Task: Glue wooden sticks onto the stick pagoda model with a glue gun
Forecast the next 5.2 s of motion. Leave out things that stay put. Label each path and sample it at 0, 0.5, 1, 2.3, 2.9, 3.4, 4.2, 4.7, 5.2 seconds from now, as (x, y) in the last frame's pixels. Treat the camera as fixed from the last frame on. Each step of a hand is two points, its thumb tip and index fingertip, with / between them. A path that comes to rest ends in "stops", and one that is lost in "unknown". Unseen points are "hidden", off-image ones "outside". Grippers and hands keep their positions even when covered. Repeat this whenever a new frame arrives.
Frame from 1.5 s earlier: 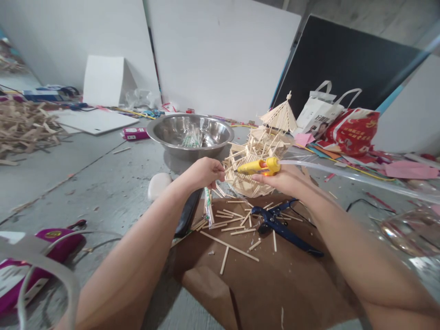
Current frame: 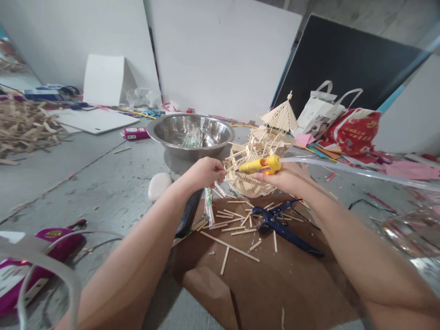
yellow hot glue gun: (262, 166) (265, 162) (266, 160) (271, 161) (272, 163) (275, 163) (349, 166) (362, 163) (357, 162)
blue-handled cutting pliers: (278, 224) (278, 224) (278, 224) (278, 224) (278, 224) (278, 224) (278, 224) (282, 220) (288, 218)
short wooden stick: (228, 169) (230, 166) (233, 165) (235, 165) (237, 164) (238, 163) hidden hidden hidden
left hand: (227, 174)/(223, 179) (229, 173)/(225, 179) (231, 172)/(227, 178) (234, 171)/(230, 179) (235, 171)/(232, 179) (234, 170)/(232, 178) (270, 230)/(270, 236) (267, 224)/(258, 217) (272, 215)/(262, 212)
right hand: (254, 176)/(257, 172) (259, 171)/(260, 170) (259, 168)/(260, 165) (262, 169)/(264, 166) (262, 172)/(265, 169) (264, 171)/(268, 170) (335, 170)/(328, 173) (347, 171)/(336, 173) (343, 171)/(333, 174)

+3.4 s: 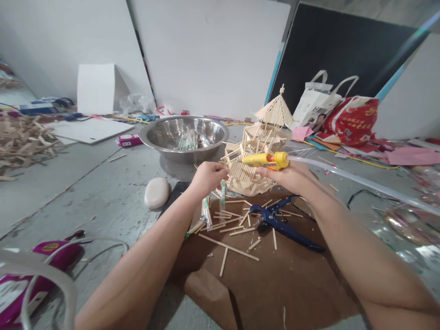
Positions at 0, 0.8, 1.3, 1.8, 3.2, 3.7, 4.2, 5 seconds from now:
yellow hot glue gun: (268, 160) (342, 159) (355, 156) (350, 155) (381, 153) (366, 154) (354, 155) (345, 153)
blue-handled cutting pliers: (277, 220) (277, 220) (281, 218) (286, 215) (331, 218) stops
left hand: (229, 171)/(227, 179) (266, 229)/(267, 235) (265, 222)/(257, 216) (270, 213)/(260, 211) (331, 237)/(331, 233) (288, 203)/(287, 201) (281, 205)/(276, 204) (269, 206)/(265, 209)
right hand: (258, 170)/(262, 168) (327, 164)/(321, 168) (339, 165)/(330, 167) (336, 165)/(327, 168) (354, 163)/(349, 161) unknown

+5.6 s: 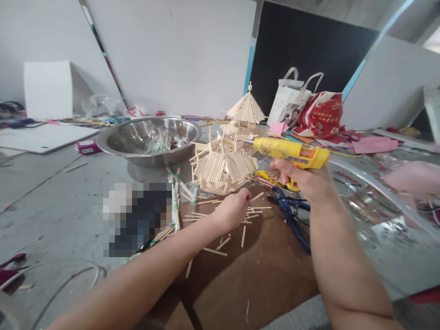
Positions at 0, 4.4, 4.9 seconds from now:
left hand: (248, 201)/(250, 203) (234, 217)/(236, 220) (244, 219)/(242, 220)

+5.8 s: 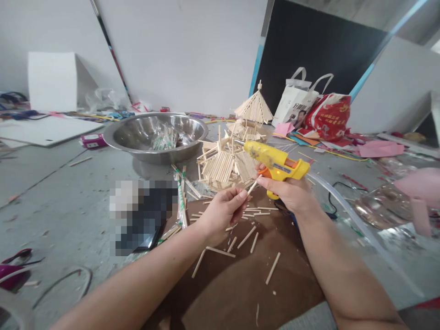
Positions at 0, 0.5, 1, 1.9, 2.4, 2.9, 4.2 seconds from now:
yellow hot glue gun: (276, 161) (273, 160) (274, 161) (274, 161) (273, 161) hidden (254, 152)
short wooden stick: (253, 186) (241, 179) (233, 176) stops
left hand: (250, 192)/(245, 202) (243, 190)/(239, 197) (232, 184)/(233, 189) (232, 184)/(227, 190) (233, 185)/(228, 191) (233, 186)/(227, 191) (231, 187)/(231, 193)

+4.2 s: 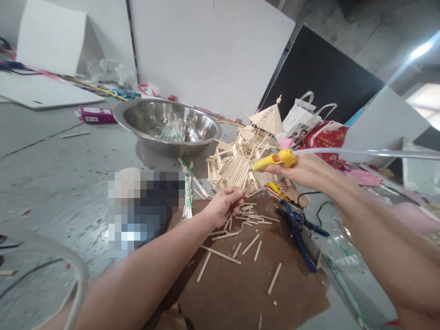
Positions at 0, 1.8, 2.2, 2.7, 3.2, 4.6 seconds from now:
yellow hot glue gun: (276, 161) (277, 164) (271, 168) (270, 168) (279, 162) (278, 159)
right hand: (268, 170)/(272, 170) (269, 173)/(274, 176) (264, 178)/(273, 181) (262, 177)/(272, 178) (271, 170)/(274, 172) (270, 167)/(272, 167)

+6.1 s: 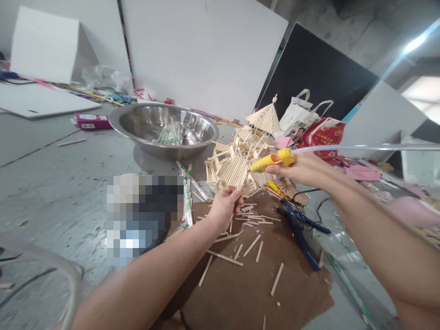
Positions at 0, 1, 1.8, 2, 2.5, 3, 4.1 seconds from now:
yellow hot glue gun: (274, 161) (274, 160) (274, 160) (273, 163) (265, 171) (265, 170) (289, 162)
right hand: (267, 169)/(270, 168) (267, 169)/(271, 169) (267, 169)/(271, 168) (266, 173)/(271, 173) (260, 181)/(268, 181) (259, 181)/(267, 180) (283, 166)/(292, 177)

